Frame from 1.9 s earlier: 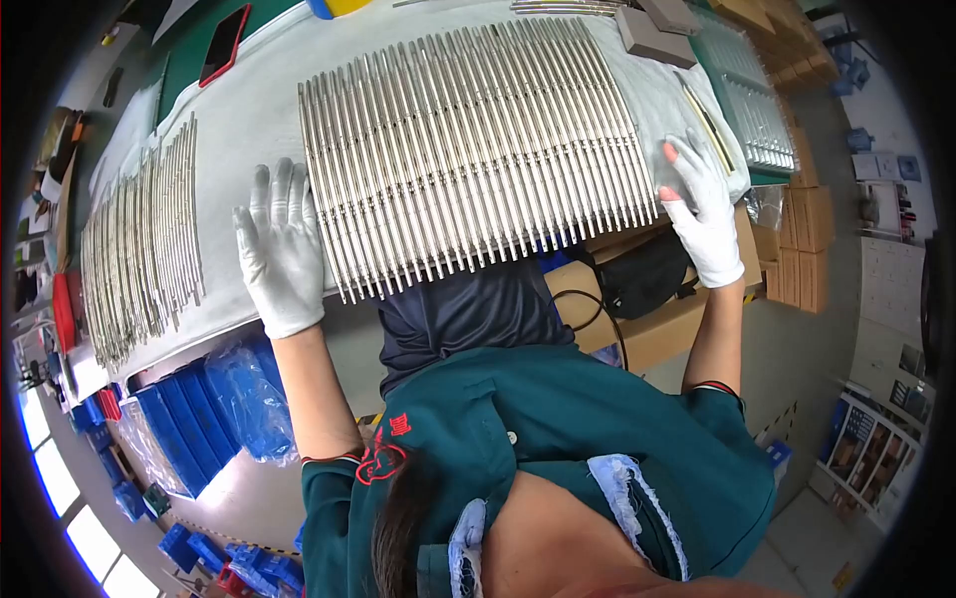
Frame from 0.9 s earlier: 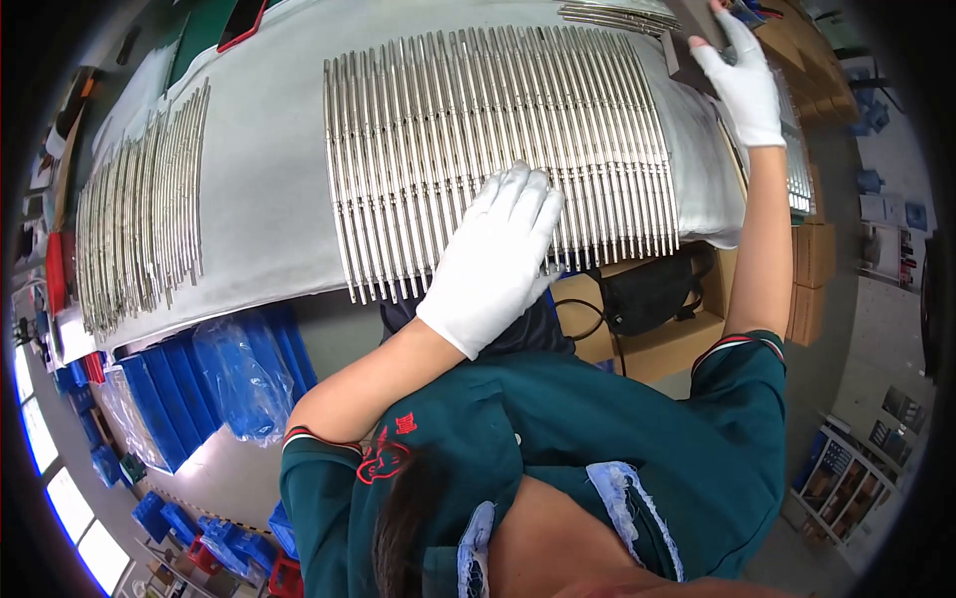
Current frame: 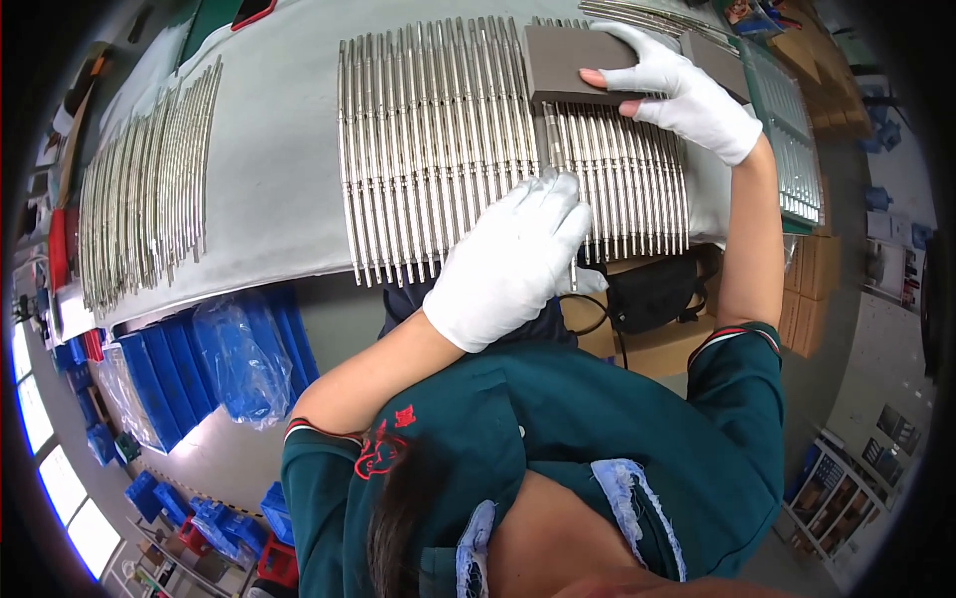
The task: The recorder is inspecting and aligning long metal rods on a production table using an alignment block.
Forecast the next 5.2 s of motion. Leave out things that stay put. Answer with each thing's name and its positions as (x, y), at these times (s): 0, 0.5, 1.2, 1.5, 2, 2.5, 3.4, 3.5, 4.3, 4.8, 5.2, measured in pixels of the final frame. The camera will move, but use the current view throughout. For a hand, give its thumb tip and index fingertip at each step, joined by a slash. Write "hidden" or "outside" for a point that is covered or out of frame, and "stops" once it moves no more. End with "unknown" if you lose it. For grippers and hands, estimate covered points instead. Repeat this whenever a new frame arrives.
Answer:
gray-brown rectangular block: (580, 64) (557, 57) (535, 68) (526, 73) (620, 86) (788, 93) (632, 77) (622, 81) (553, 98) (621, 94) (586, 80)
left hand: (581, 283)/(588, 202) (593, 288)/(594, 203) (581, 290)/(587, 211) (581, 289)/(587, 214) (581, 295)/(588, 210) (567, 288)/(573, 197) (555, 253)/(572, 183) (556, 254)/(574, 186) (573, 288)/(588, 212) (575, 289)/(589, 216) (580, 290)/(593, 219)
right hand: (627, 102)/(584, 71) (612, 102)/(567, 69) (593, 114)/(539, 80) (592, 104)/(537, 79) (652, 136)/(619, 97) (780, 110)/(798, 93) (672, 123)/(667, 71) (658, 126)/(646, 75) (610, 135)/(571, 102) (660, 140)/(631, 102) (629, 123)/(590, 85)

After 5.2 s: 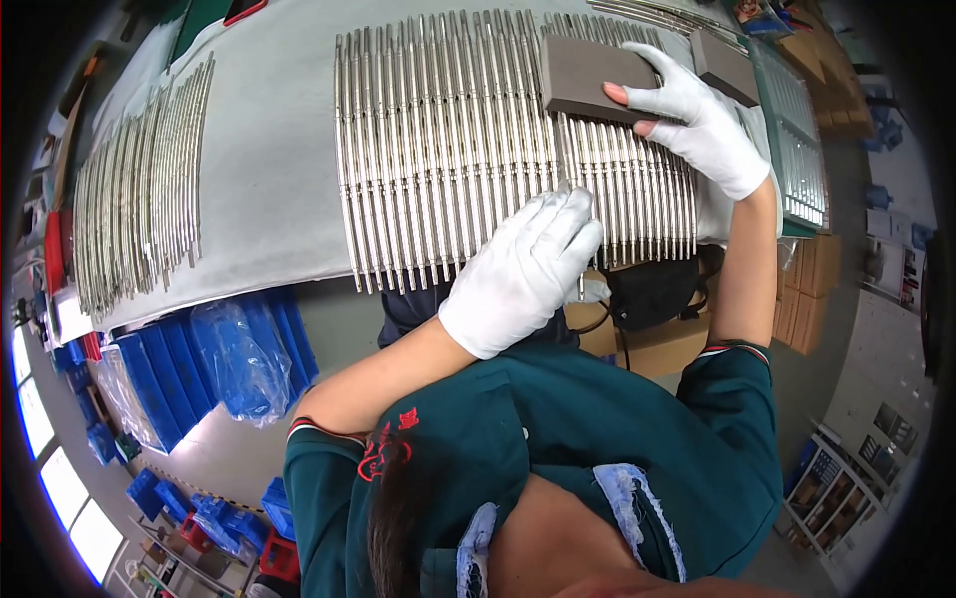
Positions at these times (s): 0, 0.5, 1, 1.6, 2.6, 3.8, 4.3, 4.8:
gray-brown rectangular block: (597, 79) (816, 108) (801, 153) stops
row of long metal rods: (515, 149) (515, 149) (515, 149) (507, 133) (496, 127) (479, 140) (478, 142) (465, 139)
left hand: (586, 294)/(602, 224) (582, 285)/(596, 208) (587, 276)/(593, 195) (482, 269)/(450, 163) (488, 279)/(449, 170) (412, 259)/(359, 173) stops
right hand: (639, 124)/(602, 83) (800, 144)/(820, 117) (782, 158)/(805, 123) (479, 301)/(459, 187) (471, 298)/(460, 186) (506, 242)/(536, 127) (555, 220)/(587, 126) (588, 219)/(642, 135)

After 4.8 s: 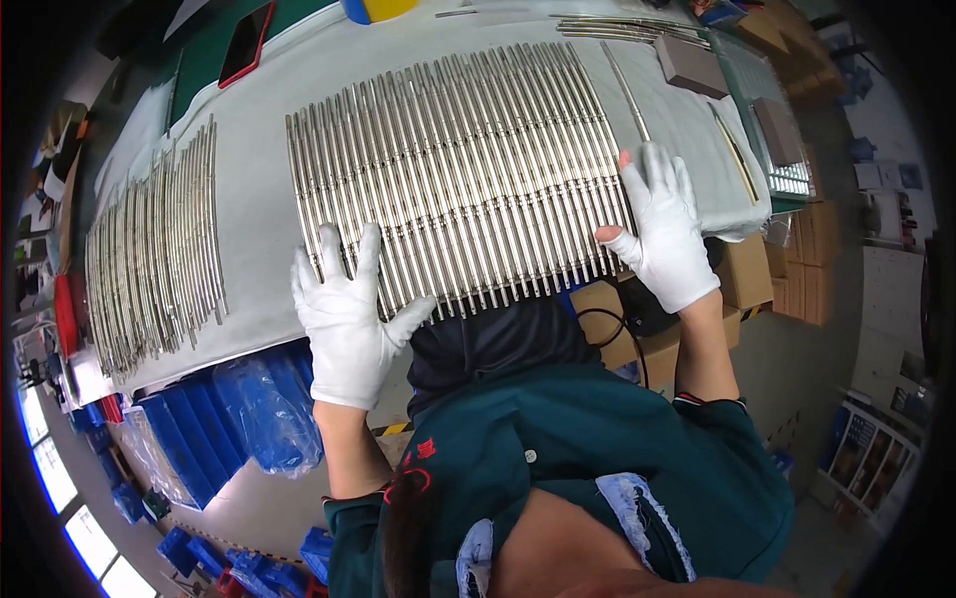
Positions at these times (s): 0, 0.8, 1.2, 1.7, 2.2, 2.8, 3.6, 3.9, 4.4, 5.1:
row of long metal rods: (466, 179) (465, 176) (465, 177) (464, 173) (470, 174) (469, 172) (477, 171) (475, 177) (475, 173) (486, 177)
right hand: (590, 236)/(625, 148) (562, 292)/(554, 193) (586, 285)/(579, 183) (557, 301)/(552, 193) (591, 286)/(591, 185) (567, 316)/(557, 213) (568, 295)/(563, 184) (609, 264)/(611, 167) (474, 357)/(441, 241) (517, 326)/(494, 211)

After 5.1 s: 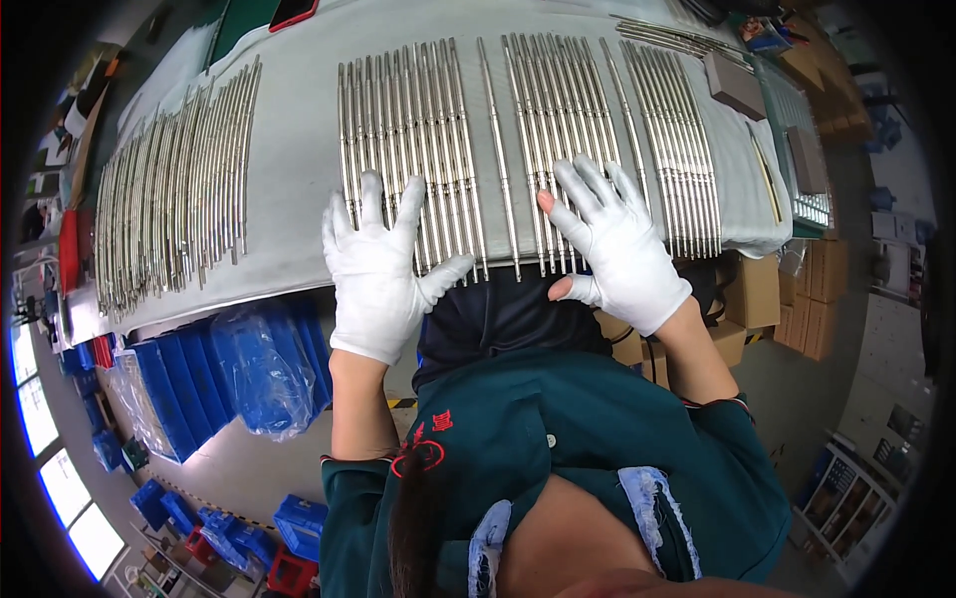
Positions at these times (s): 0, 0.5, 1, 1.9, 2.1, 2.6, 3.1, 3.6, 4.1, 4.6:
row of long metal rods: (530, 155) (529, 153) (519, 152) (530, 151) (518, 154) (523, 154) (557, 149) (544, 151) (521, 151) (506, 154)
left hand: (463, 257)/(412, 177) (465, 257)/(411, 178) (471, 264)/(416, 178) (509, 300)/(485, 194) (480, 298)/(446, 203) (481, 300)/(455, 201) (530, 311)/(536, 209) (475, 306)/(463, 213) (446, 293)/(409, 202) (519, 289)/(504, 188)
right hand: (544, 303)/(536, 188) (511, 314)/(492, 206) (523, 323)/(515, 208) (510, 330)/(488, 227) (481, 334)/(452, 232) (487, 331)/(469, 227) (601, 218)/(623, 137) (522, 233)/(522, 158) (658, 194)/(686, 134) (546, 264)/(557, 161)

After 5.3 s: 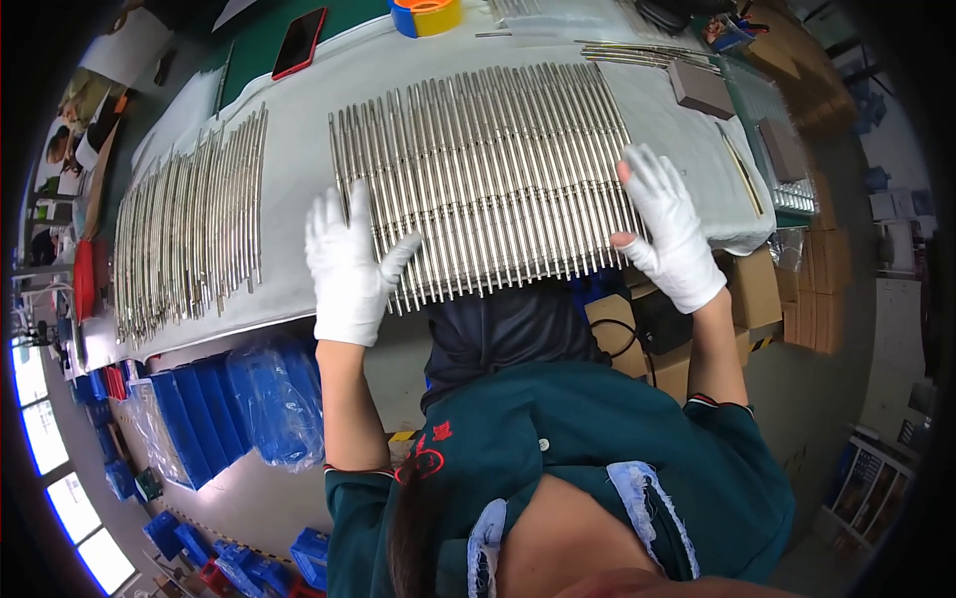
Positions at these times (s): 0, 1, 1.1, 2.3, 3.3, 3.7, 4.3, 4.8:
row of long metal rods: (485, 179) (500, 191) (503, 192) (495, 187) (491, 191) (489, 193) (480, 188) (467, 189)
left hand: (419, 239)/(361, 186) (280, 230)/(304, 189) (293, 227)/(311, 186) (305, 227)/(318, 183) (308, 219)/(326, 179) (313, 217)/(327, 177) (302, 222)/(326, 174) (299, 218)/(319, 178)
right hand: (605, 243)/(618, 161) (647, 261)/(643, 193) (649, 259)/(645, 195) (594, 275)/(586, 200) (550, 275)/(530, 209) (533, 280)/(507, 219) (507, 283)/(477, 226) (478, 288)/(440, 237)

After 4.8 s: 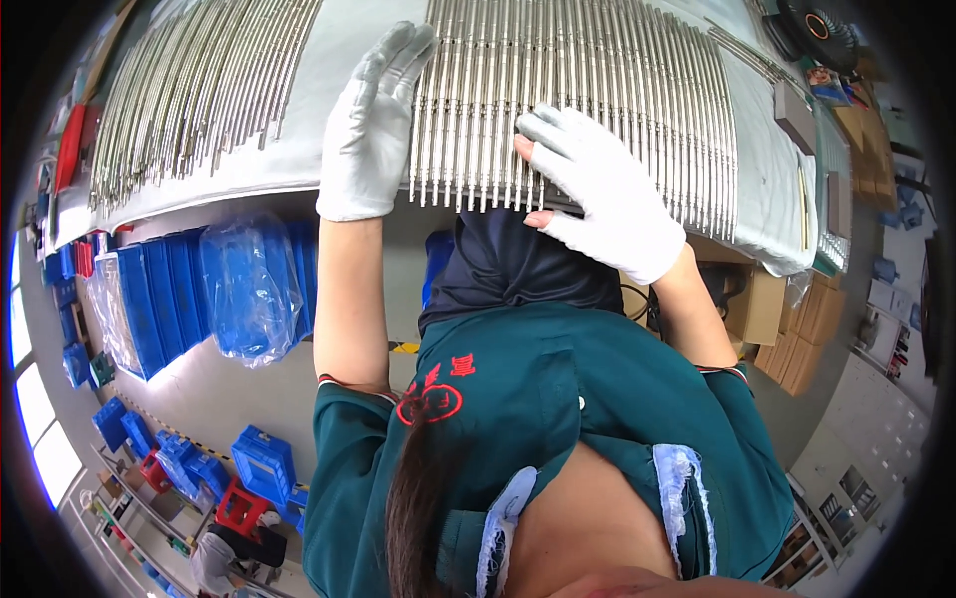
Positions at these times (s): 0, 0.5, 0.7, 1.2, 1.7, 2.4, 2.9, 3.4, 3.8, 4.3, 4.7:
row of long metal rods: (580, 102) (572, 105) (566, 104) (564, 104) (570, 95) (579, 84) (595, 83) (632, 91) (642, 88) (613, 70) (600, 79)
left hand: (364, 65)/(401, 31) (381, 60)/(406, 27) (385, 59)/(411, 27) (394, 57)/(425, 29) (404, 65)/(437, 26) (454, 57)/(462, 28) (519, 47)/(460, 23) (577, 62)/(519, 32) (579, 70)/(537, 38) (567, 147)/(555, 109) (229, 147)/(224, 154)
right hand: (543, 209)/(524, 141) (522, 201)/(496, 133) (508, 206)/(479, 136) (485, 201)/(450, 132) (471, 177)/(438, 123) (454, 198)/(462, 95) (701, 141)/(702, 95) unknown

